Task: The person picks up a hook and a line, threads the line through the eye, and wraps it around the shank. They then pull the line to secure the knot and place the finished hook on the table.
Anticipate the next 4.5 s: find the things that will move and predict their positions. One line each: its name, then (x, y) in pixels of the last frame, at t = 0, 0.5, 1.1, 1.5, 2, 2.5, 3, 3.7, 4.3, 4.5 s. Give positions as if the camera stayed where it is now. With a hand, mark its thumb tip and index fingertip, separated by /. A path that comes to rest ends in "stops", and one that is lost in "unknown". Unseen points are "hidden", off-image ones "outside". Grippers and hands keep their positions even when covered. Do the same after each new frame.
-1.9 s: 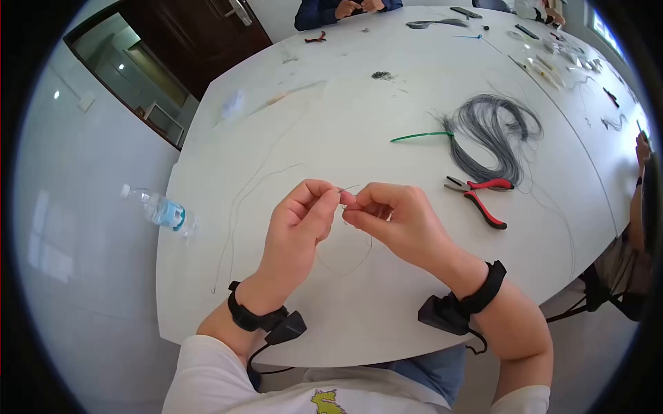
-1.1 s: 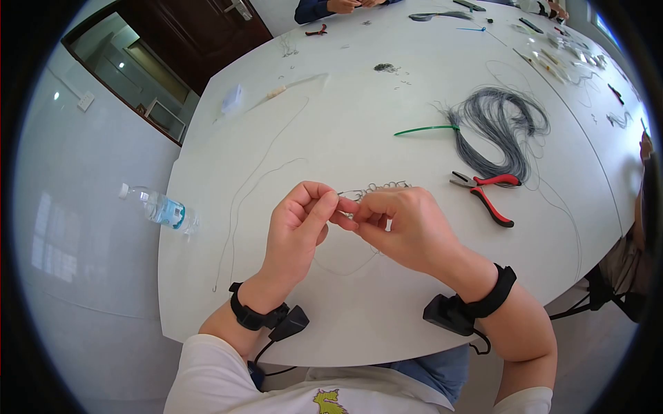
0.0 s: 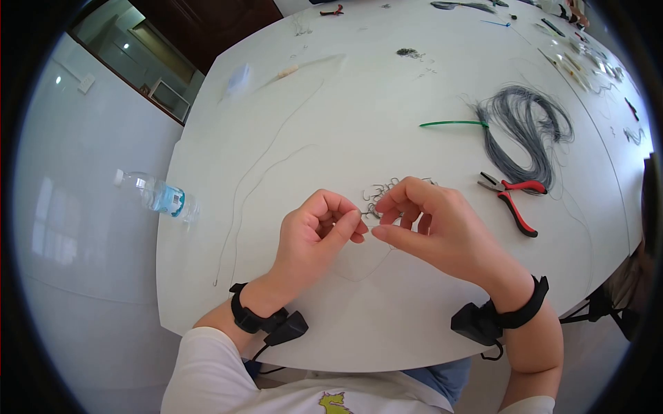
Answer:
small metal fishing hook: (362, 214) (363, 228) (338, 201) (345, 206) (355, 214) (361, 221) (343, 206) (360, 222) stops
thin grey fishing line strand: (353, 280) (358, 284) (412, 166) (444, 172) (445, 170) (421, 154) (419, 150) (430, 141) stops
left hand: (353, 213)/(353, 214) (354, 230)/(351, 228) (329, 201)/(334, 208) (337, 206)/(343, 208) (347, 214)/(351, 217) (352, 222)/(356, 223) (334, 208)/(340, 212) (348, 226)/(349, 223) (353, 229)/(351, 226) (352, 230)/(355, 229)
right hand: (381, 233)/(390, 216) (377, 230)/(384, 228) (560, 98)/(553, 99) (597, 108)/(589, 98) (393, 218)/(388, 193) (382, 225)/(389, 224) (435, 182)/(441, 186) (378, 227)/(379, 222) (376, 234)/(383, 235) (376, 231)/(380, 235)

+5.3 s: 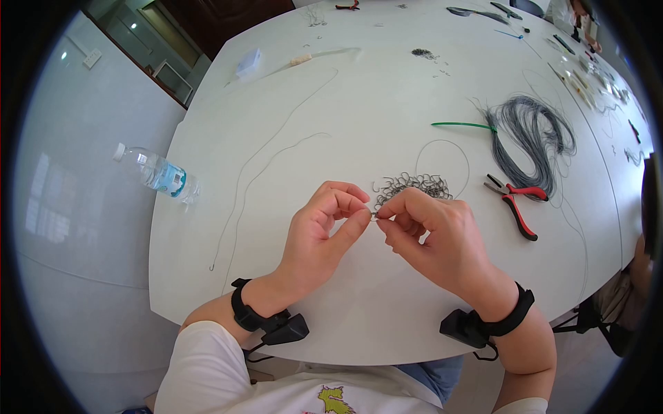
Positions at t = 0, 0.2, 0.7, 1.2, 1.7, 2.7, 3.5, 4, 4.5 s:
thin grey fishing line strand: (443, 140) (443, 140) (443, 140) (438, 139) (433, 138) stops
right hand: (387, 225)/(391, 220) (387, 224)/(390, 218) (387, 225)/(388, 216) (387, 230)/(386, 236) stops

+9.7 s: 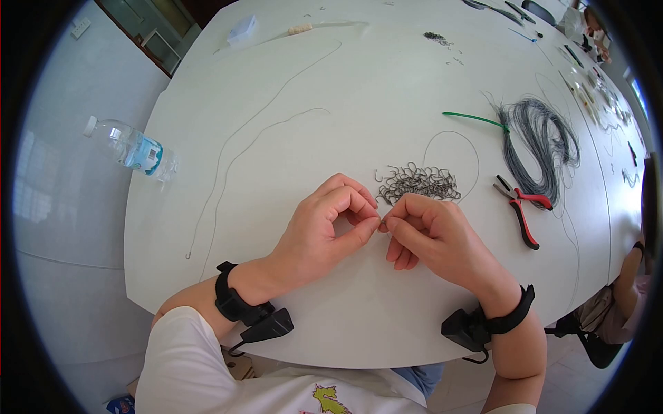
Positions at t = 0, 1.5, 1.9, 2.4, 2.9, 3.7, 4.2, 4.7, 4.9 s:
thin grey fishing line strand: (453, 131) (461, 133) (460, 133) (459, 134) (460, 133) (467, 143) stops
right hand: (392, 221)/(391, 236) (394, 220)/(392, 218) (391, 221)/(391, 224) (389, 221)/(392, 228) (391, 223)/(392, 228) (399, 219)/(398, 226) (400, 228)/(405, 225) stops

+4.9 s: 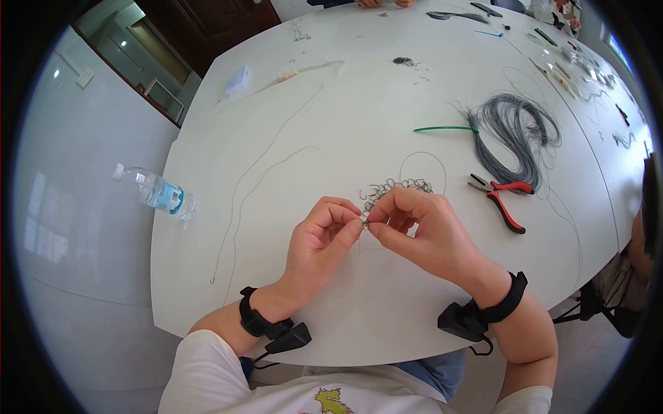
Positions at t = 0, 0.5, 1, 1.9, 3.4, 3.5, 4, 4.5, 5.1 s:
right hand: (378, 228)/(380, 224) (378, 230)/(380, 226) (380, 230)/(386, 223) (381, 233)/(386, 223) (383, 233)/(382, 223) (385, 231)/(384, 222) (380, 239)/(386, 228) (386, 228)/(392, 220) (391, 217)/(394, 210)

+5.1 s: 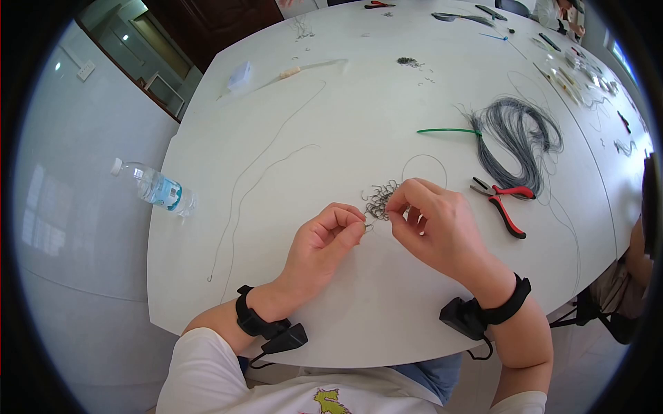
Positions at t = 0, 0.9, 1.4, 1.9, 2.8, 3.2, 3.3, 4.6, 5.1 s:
thin grey fishing line strand: (425, 155) (426, 156) (456, 175) (453, 183) stops
right hand: (394, 220)/(397, 212) (384, 229)/(388, 220) (520, 137)/(499, 147) (580, 123)/(571, 120) (384, 236)/(387, 226) (382, 237)/(383, 231) (383, 235)/(383, 228) (383, 237)/(386, 231) (383, 235)/(384, 234)

